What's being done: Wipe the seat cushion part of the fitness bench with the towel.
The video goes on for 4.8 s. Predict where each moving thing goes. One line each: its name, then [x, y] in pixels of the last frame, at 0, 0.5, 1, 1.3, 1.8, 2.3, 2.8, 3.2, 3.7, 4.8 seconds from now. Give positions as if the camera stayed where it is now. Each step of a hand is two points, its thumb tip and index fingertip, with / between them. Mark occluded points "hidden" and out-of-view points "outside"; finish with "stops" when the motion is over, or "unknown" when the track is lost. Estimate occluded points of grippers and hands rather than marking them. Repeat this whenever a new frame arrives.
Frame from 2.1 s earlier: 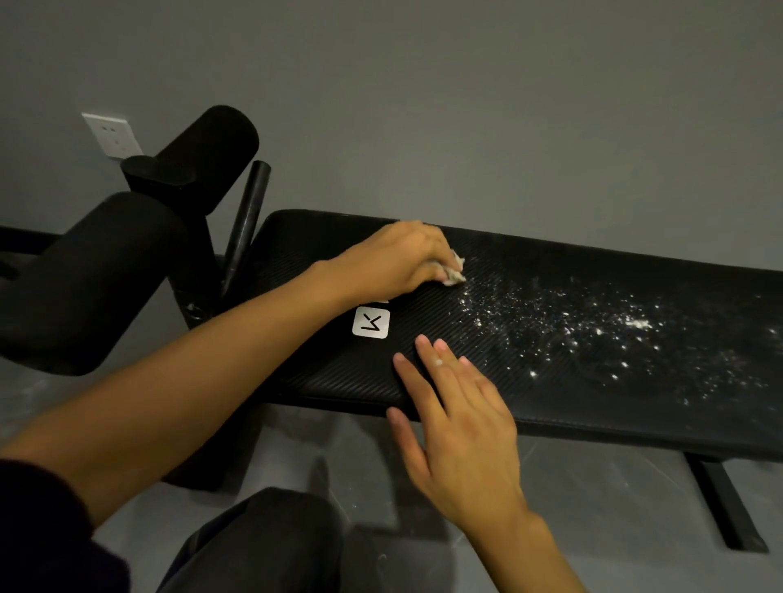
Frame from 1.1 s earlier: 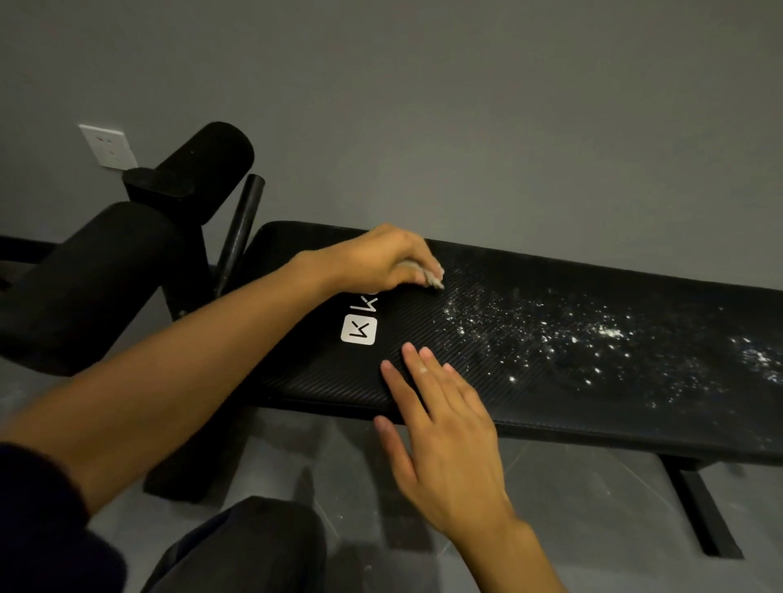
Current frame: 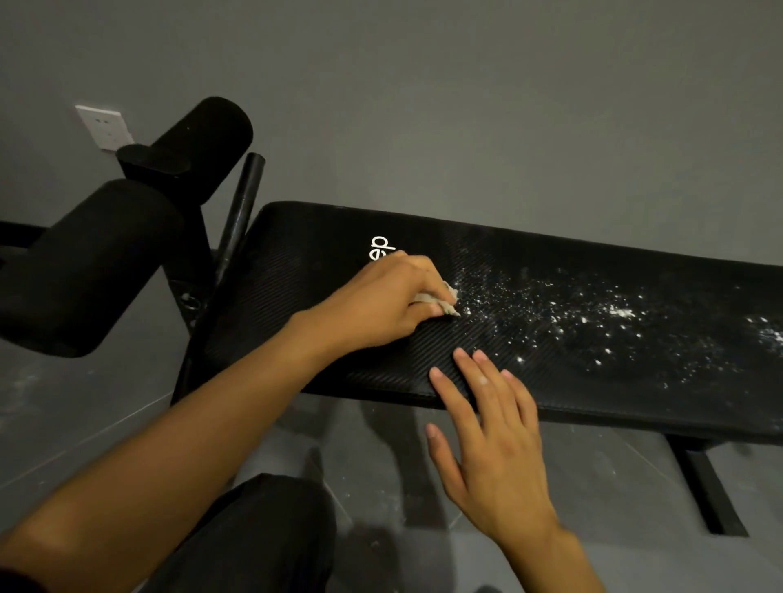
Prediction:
small crumpled white towel: [440, 301] [452, 350] [448, 298] [450, 273] [450, 296] [446, 240] [455, 234] [463, 260] [447, 269] [464, 315]
left hand: [444, 308]/[459, 302] [448, 357]/[468, 350] [452, 303]/[464, 295] [456, 279]/[463, 271] [448, 301]/[465, 298] [451, 245]/[460, 238] [451, 238]/[465, 236] [455, 260]/[475, 258] [442, 271]/[459, 268] [461, 325]/[475, 317]
right hand: [435, 417]/[441, 365] [451, 419]/[443, 366] [450, 424]/[436, 370] [451, 430]/[438, 369] stops

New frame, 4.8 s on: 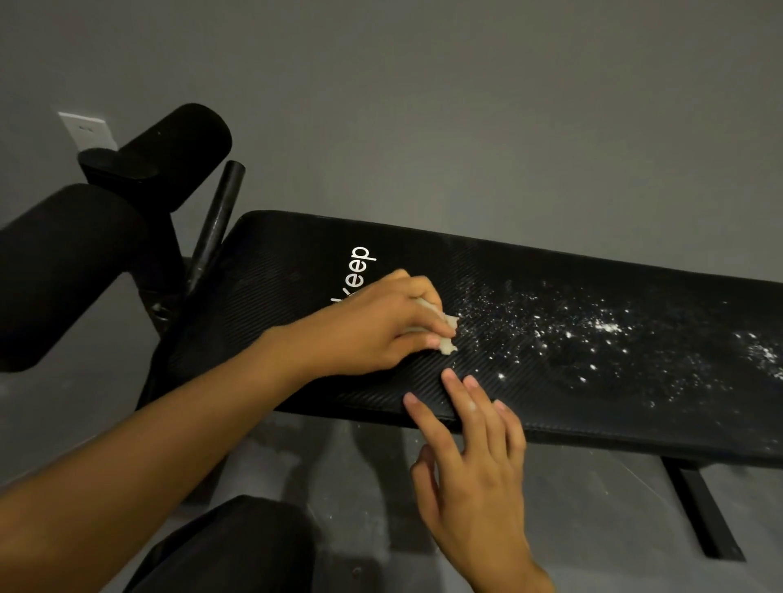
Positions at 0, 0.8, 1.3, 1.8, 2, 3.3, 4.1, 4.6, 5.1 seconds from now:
small crumpled white towel: [443, 329] [468, 376] [448, 350] [457, 340] [467, 367] [477, 324] [482, 383] [483, 334] [490, 370]
left hand: [439, 340]/[455, 331] [455, 379]/[470, 374] [438, 354]/[449, 349] [449, 353]/[461, 343] [457, 375]/[468, 370] [467, 327]/[483, 321] [470, 386]/[483, 382] [478, 334]/[491, 327] [483, 372]/[497, 366]
right hand: [428, 455]/[414, 388] [455, 450]/[465, 392] [449, 447]/[448, 395] [459, 444]/[463, 403] [460, 443]/[464, 398] [473, 452]/[464, 400] stops

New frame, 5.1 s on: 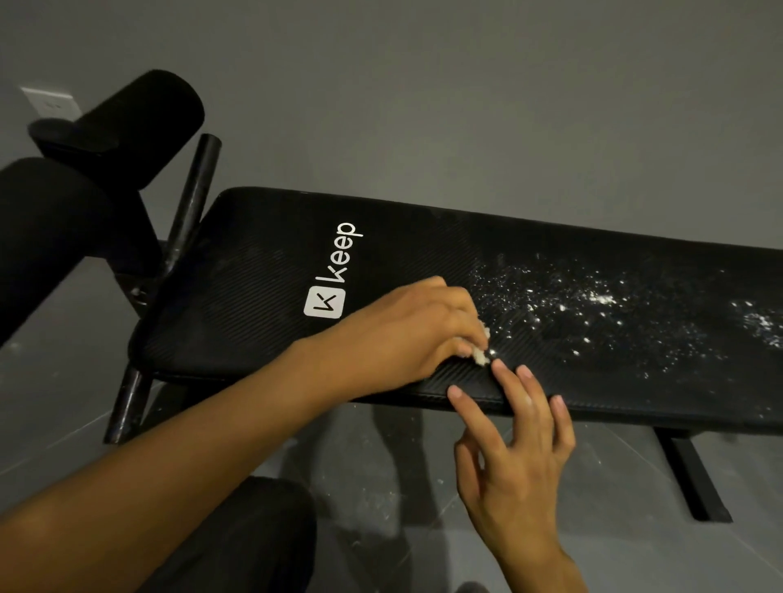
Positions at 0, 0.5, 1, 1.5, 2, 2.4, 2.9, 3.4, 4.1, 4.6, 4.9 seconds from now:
small crumpled white towel: [481, 346] [488, 341] [482, 300] [480, 274] [457, 220] [466, 232] [481, 286] [508, 359] [503, 371] [483, 321] [500, 331]
left hand: [473, 348]/[488, 342] [475, 343]/[488, 339] [471, 301]/[487, 297] [471, 271]/[486, 266] [453, 221]/[461, 217] [462, 235]/[475, 229] [480, 284]/[494, 279] [493, 359]/[510, 358] [487, 377]/[511, 377] [474, 333]/[495, 328] [488, 338]/[508, 328]
right hand: [468, 430]/[457, 374] [468, 432]/[457, 376] [467, 431]/[454, 376] [466, 424]/[453, 375] [466, 426]/[453, 377] [463, 426]/[453, 376] [468, 435]/[461, 376] [462, 430]/[473, 376] stops

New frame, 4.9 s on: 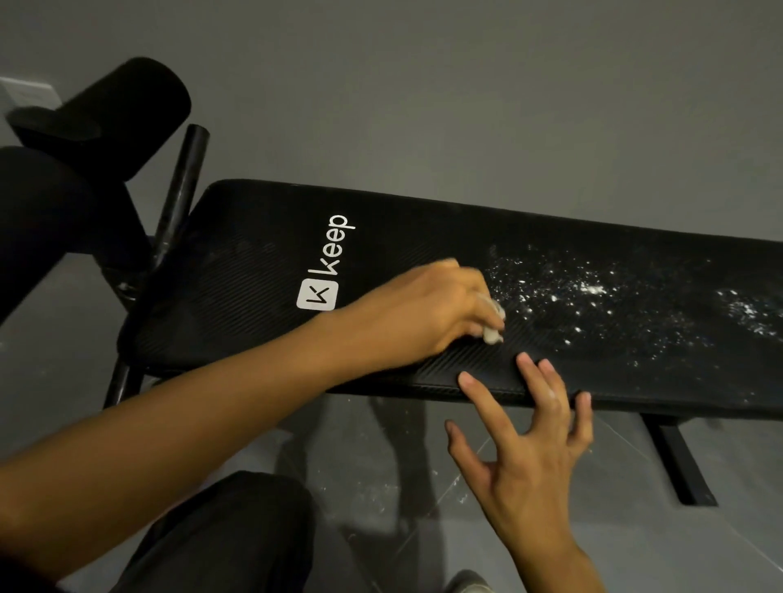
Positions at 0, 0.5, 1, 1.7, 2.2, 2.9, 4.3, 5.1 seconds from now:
small crumpled white towel: [493, 322] [493, 287] [499, 274] [504, 246] [500, 247] [514, 244] [509, 258] [534, 299]
left hand: [481, 328]/[501, 318] [496, 285]/[504, 278] [497, 275]/[510, 272] [503, 246]/[511, 240] [500, 252]/[509, 246] [507, 253]/[525, 244] [511, 270]/[514, 253] [529, 308]/[538, 296]
right hand: [454, 417]/[467, 367] [458, 421]/[466, 367] [463, 423]/[468, 368] [467, 419]/[469, 368] [484, 393]/[490, 349] [487, 383]/[494, 345] [492, 416]/[488, 362] [491, 405]/[490, 359]

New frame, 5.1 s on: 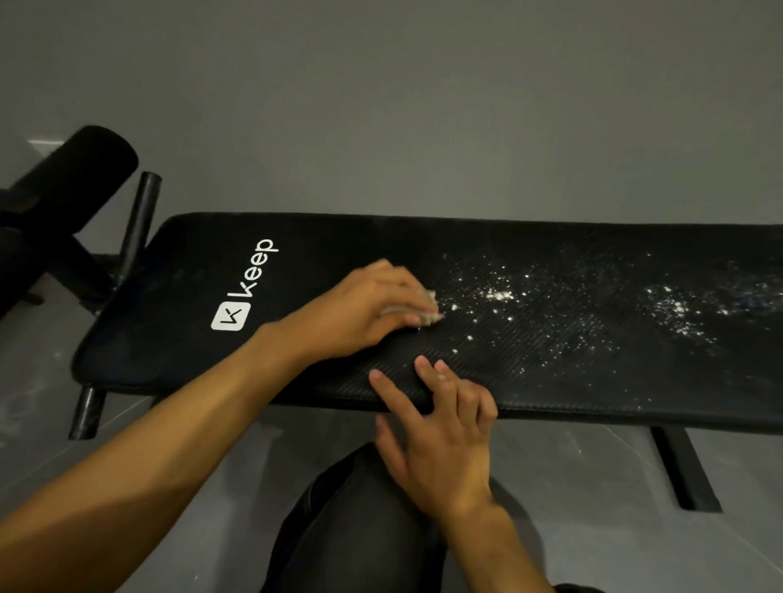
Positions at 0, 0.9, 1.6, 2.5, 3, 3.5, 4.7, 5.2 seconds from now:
small crumpled white towel: [426, 311] [413, 355] [430, 304] [442, 281] [445, 257] [432, 234] [460, 341] [461, 327]
left hand: [417, 320]/[434, 306] [409, 364]/[427, 350] [427, 318]/[440, 302] [442, 291]/[454, 277] [439, 269]/[450, 250] [436, 243]/[435, 233] [449, 349]/[468, 337] [455, 340]/[474, 329]
right hand: [383, 412]/[381, 369] [410, 421]/[414, 370] [411, 416]/[402, 375] [415, 412]/[405, 372] [415, 414]/[404, 373] [413, 418]/[403, 373] [432, 435]/[435, 378] [432, 432]/[433, 379]

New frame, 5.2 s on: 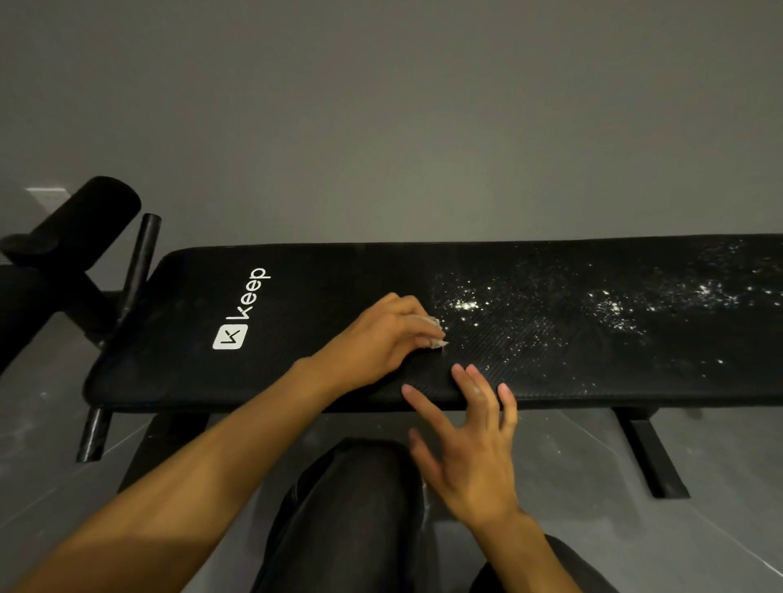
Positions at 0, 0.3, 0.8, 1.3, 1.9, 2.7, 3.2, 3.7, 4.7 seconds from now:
small crumpled white towel: [433, 334] [432, 363] [442, 304] [435, 273] [446, 290] [458, 283] [450, 320] [448, 320] [449, 351]
left hand: [429, 345]/[444, 336] [427, 373]/[446, 365] [438, 313]/[449, 302] [434, 280]/[441, 269] [443, 296]/[454, 283] [456, 292]/[468, 284] [448, 331]/[461, 318] [449, 329]/[461, 316] [450, 359]/[463, 349]
right hand: [414, 428]/[412, 380] [417, 428]/[412, 380] [421, 423]/[413, 378] [421, 424]/[412, 380] [420, 427]/[410, 379] [420, 422]/[411, 379] [419, 418]/[411, 377] [419, 424]/[421, 377] [431, 424]/[419, 374]

